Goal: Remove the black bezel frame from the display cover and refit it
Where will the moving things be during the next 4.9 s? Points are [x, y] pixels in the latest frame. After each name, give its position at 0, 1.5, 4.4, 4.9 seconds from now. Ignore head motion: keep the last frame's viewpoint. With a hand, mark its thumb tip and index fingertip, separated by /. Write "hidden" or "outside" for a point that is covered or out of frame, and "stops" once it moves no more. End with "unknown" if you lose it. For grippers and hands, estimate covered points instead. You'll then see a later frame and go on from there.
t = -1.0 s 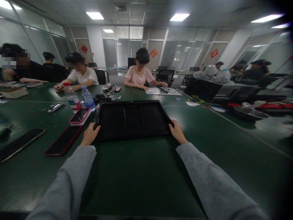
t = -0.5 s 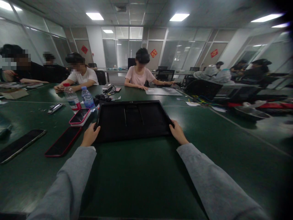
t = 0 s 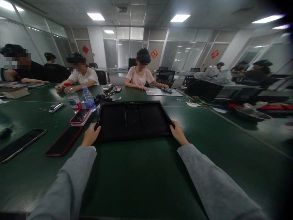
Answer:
black bezel frame: [133, 120] [132, 120] hidden [134, 113]
black display cover: [133, 122] [132, 121] [239, 127] [239, 127]
left hand: [99, 126]/[97, 123] [92, 124]/[94, 122] [98, 123]/[95, 119] [95, 121]/[92, 127]

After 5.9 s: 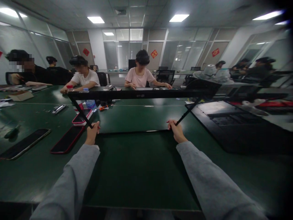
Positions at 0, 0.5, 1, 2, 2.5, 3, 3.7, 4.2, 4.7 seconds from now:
left hand: [99, 122]/[98, 128] [100, 121]/[100, 127] [99, 122]/[100, 127] [101, 125]/[100, 124] [96, 122]/[96, 121] [97, 122]/[97, 121] [98, 123]/[98, 123] [96, 123]/[96, 122] [94, 123]/[94, 122]
right hand: [170, 119]/[168, 123] [170, 119]/[168, 122] [170, 119]/[168, 123] [167, 121]/[169, 122] [175, 120]/[177, 117] [173, 121]/[174, 119] [170, 123]/[170, 122] stops

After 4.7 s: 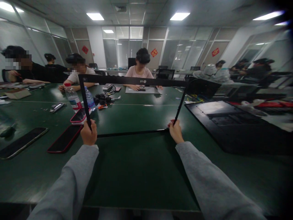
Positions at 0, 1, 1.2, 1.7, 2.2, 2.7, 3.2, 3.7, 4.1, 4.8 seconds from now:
black bezel frame: [136, 106] [132, 118] [133, 120] [133, 121] [132, 121] [132, 121] [132, 121] [132, 124] stops
left hand: [93, 122]/[93, 121] [98, 126]/[97, 125] [99, 127]/[98, 128] stops

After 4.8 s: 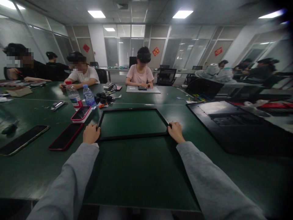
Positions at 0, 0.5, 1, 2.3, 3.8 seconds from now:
black bezel frame: [133, 123] [132, 115] [133, 111] [133, 120] [133, 123]
left hand: [99, 128]/[98, 127] [98, 122]/[96, 116] [96, 120]/[93, 114] [99, 125]/[98, 122] [100, 126]/[98, 124]

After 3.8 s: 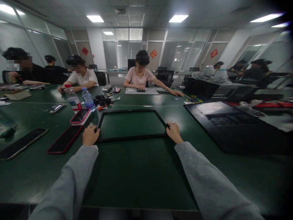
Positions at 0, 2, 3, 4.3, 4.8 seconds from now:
black bezel frame: [132, 125] [134, 99] [135, 119] stops
black display cover: [230, 123] hidden [135, 121] stops
left hand: [99, 128]/[97, 126] [104, 128]/[102, 128] [109, 135]/[104, 132] [99, 127]/[97, 124] [100, 126]/[98, 124]

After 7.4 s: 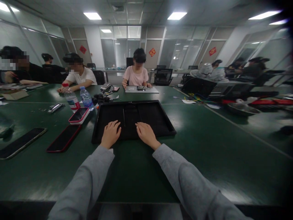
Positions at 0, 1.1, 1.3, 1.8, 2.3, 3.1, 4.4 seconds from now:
left hand: [120, 128]/[121, 123] [119, 128]/[119, 125] [119, 128]/[120, 126] [119, 128]/[120, 126] [114, 127]/[115, 125] [99, 125]/[96, 122] [100, 124]/[96, 122]
right hand: [137, 127]/[135, 124] [138, 127]/[135, 125] [138, 127]/[136, 124] [138, 127]/[135, 125] [141, 127]/[137, 124] [168, 121]/[168, 118] [168, 122]/[168, 118]

